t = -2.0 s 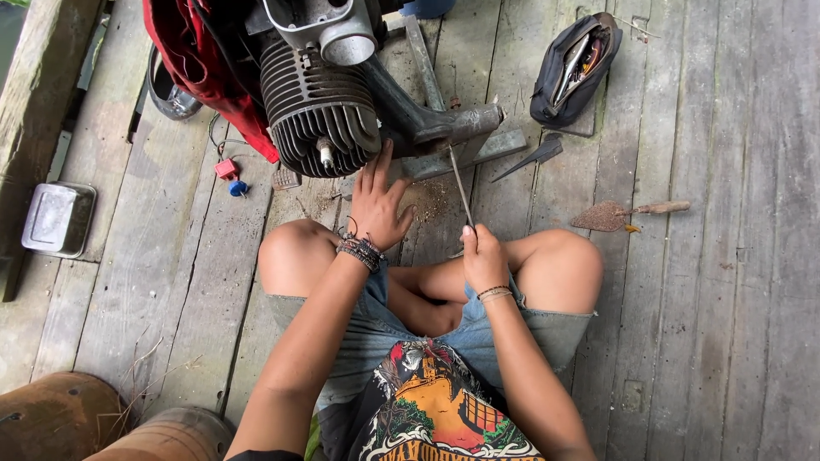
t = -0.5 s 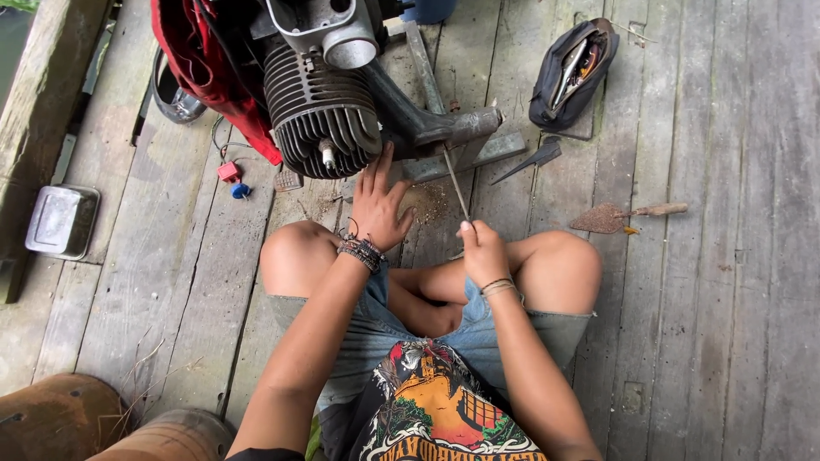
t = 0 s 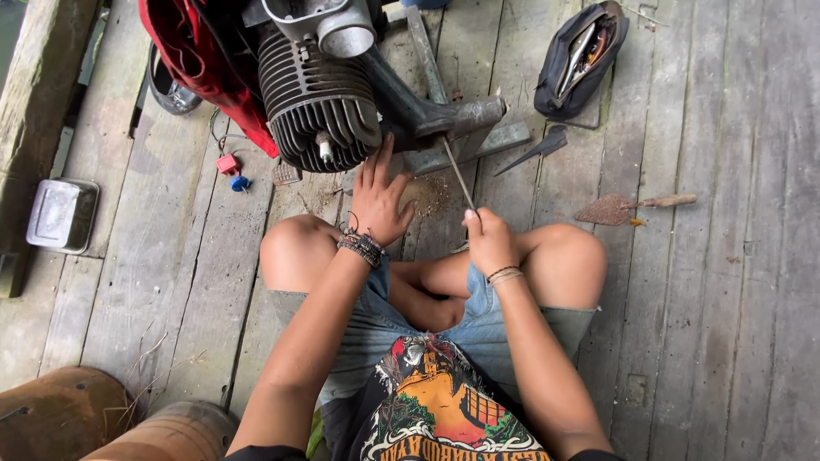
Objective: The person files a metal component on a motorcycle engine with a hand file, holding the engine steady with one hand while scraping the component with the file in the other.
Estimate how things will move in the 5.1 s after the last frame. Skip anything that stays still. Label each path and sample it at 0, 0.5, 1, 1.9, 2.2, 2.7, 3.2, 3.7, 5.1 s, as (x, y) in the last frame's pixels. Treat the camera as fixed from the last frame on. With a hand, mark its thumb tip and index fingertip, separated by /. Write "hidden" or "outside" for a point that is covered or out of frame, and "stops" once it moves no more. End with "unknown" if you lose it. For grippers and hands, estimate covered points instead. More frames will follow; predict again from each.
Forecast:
thin metal hand file: (461, 183) (466, 179) (471, 162) (466, 176) (472, 171) (474, 181) (463, 166) (462, 161) (472, 155)
right hand: (469, 215)/(466, 228) (476, 206)/(483, 220) (486, 178)/(491, 192) (483, 200)/(487, 211) (489, 199)/(493, 213) (490, 212)/(485, 223) (469, 184)/(473, 197) (472, 173)/(473, 183) (489, 166)/(489, 173)

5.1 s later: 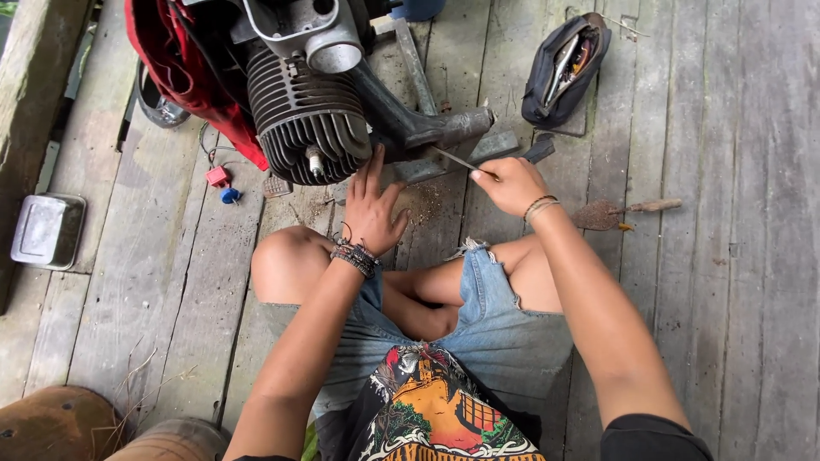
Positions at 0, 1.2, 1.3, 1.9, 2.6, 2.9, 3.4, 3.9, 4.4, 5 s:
thin metal hand file: (463, 161) (457, 179) (463, 178) (473, 161) (456, 182) (454, 188) (452, 191) (451, 182) (458, 186) (458, 182)
right hand: (479, 173)/(480, 179) (474, 190)/(478, 184) (490, 188)/(490, 188) (495, 173)/(498, 175) (480, 202)/(480, 215) (468, 208)/(467, 224) (466, 213)/(462, 229) (462, 203)/(461, 218) (476, 208)/(475, 220) (470, 212)/(467, 225)

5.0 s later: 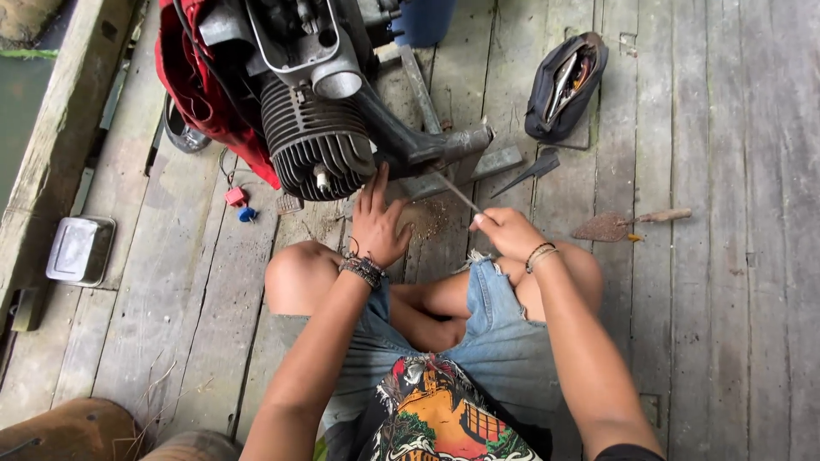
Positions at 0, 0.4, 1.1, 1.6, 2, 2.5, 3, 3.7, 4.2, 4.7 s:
thin metal hand file: (463, 197) (450, 206) (440, 194) (449, 216) (456, 210) (449, 211) (438, 211) (426, 197) (429, 197) (434, 214)
right hand: (475, 226)/(474, 239) (467, 224)/(463, 241) (443, 204)/(444, 218) (470, 228)/(481, 235) (471, 230)/(469, 245) (462, 227)/(452, 230) (453, 229)/(443, 208) (430, 210)/(426, 191) (437, 205)/(433, 188) (442, 233)/(439, 214)

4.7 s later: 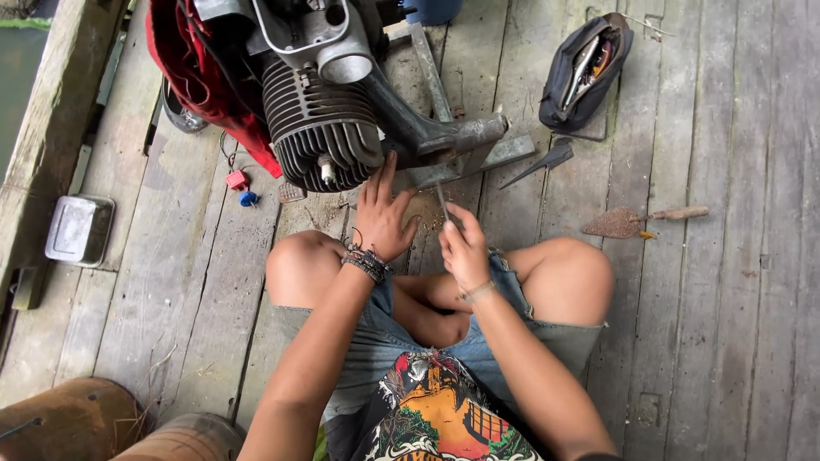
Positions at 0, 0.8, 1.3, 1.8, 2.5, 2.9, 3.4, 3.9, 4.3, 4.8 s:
thin metal hand file: (443, 205) (460, 193) (455, 189) (451, 174) (442, 172) (441, 165) (444, 173) (457, 183) (448, 175) (451, 168)
right hand: (451, 225)/(448, 205) (475, 226)/(470, 206) (468, 212)/(461, 194) (460, 190)/(454, 174) (438, 178)/(432, 160) (450, 180)/(441, 162) (455, 183)/(446, 168) (474, 205)/(473, 193) (460, 189)/(459, 179) (457, 174)/(455, 163)

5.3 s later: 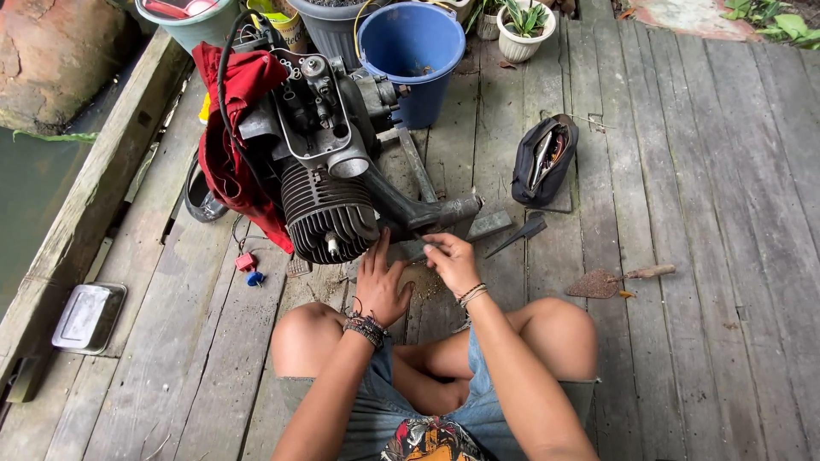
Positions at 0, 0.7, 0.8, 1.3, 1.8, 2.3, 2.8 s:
thin metal hand file: (423, 241) (438, 252) (434, 255) (430, 245) (435, 255) (432, 253) (433, 248)
right hand: (426, 248)/(424, 237) (453, 277)/(452, 268) (444, 274)/(442, 264) (435, 255)/(432, 242) (446, 272)/(445, 264) (444, 265)/(442, 259) (446, 261)/(445, 255)

